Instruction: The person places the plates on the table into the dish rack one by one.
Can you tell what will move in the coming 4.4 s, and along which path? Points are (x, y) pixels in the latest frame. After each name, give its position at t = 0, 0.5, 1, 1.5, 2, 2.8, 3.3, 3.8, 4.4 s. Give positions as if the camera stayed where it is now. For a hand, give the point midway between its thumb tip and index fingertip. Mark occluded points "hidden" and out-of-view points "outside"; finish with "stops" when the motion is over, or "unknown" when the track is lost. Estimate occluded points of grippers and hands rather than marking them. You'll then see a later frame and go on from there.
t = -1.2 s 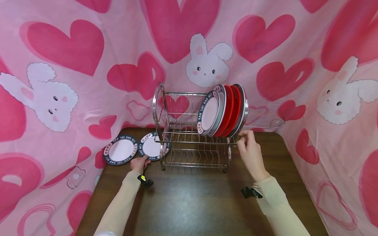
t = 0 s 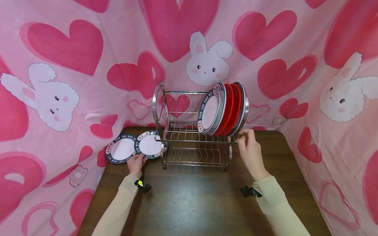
white plate with dark blue lettered rim: (150, 145) (147, 143) (143, 143) (140, 142) (135, 141) (126, 141) (123, 141) (125, 140) (136, 143)
left hand: (142, 156) (139, 155) (133, 154) (128, 155) (122, 154) (109, 154) (102, 153) (100, 151) (110, 154)

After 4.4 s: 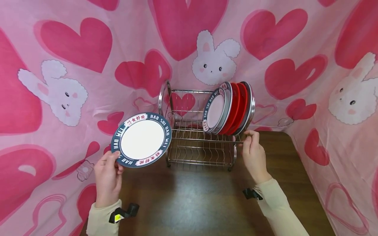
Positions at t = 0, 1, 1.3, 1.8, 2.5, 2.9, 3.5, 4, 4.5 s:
white plate with dark blue lettered rim: (142, 140) (159, 141) (164, 141) (172, 142) (182, 143) (186, 144) (189, 145) (194, 139) (204, 122)
left hand: (116, 150) (133, 150) (138, 150) (146, 148) (157, 149) (161, 149) (164, 150) (165, 145) (158, 132)
right hand: (248, 136) (245, 141) (236, 142) (225, 143) (215, 142) (216, 139) (214, 139) (220, 133) (228, 112)

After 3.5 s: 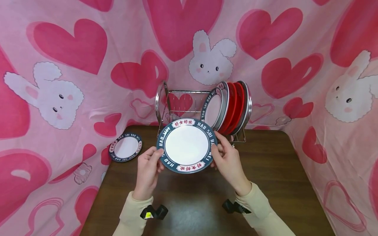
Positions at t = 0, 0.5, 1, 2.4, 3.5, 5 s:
white plate with dark blue lettered rim: (187, 146) (191, 140) (202, 122) (203, 109) stops
left hand: (162, 151) (163, 146) (155, 133) (158, 132) stops
right hand: (212, 140) (218, 133) (225, 113) (208, 91) (205, 94) (212, 96)

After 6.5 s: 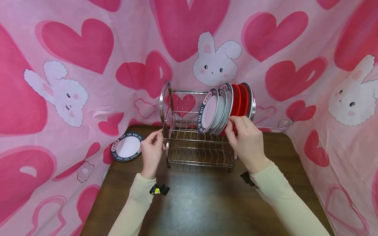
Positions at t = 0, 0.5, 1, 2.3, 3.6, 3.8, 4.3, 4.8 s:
left hand: (162, 132) (162, 132) (162, 132) (149, 137) (127, 158) stops
right hand: (230, 121) (250, 132) stops

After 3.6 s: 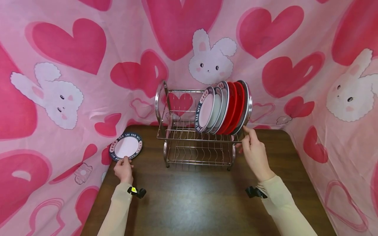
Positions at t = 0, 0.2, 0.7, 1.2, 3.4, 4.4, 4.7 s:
white plate with dark blue lettered rim: (126, 147) (126, 147) (126, 147) (126, 147) hidden (134, 145) (133, 144)

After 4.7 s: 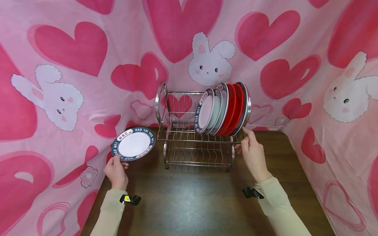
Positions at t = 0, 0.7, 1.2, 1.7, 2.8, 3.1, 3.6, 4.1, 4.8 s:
white plate with dark blue lettered rim: (133, 144) (128, 140) (125, 139) (125, 137) (135, 139) (142, 139) (155, 139) (166, 138) (177, 139)
left hand: (118, 156) (110, 154) (102, 148) (100, 147) (106, 146) (113, 145) (126, 144) (138, 142) (150, 144)
right hand: (245, 133) (246, 133) (245, 133) (245, 133) (245, 133) (245, 133) (246, 133) (242, 139) (217, 137)

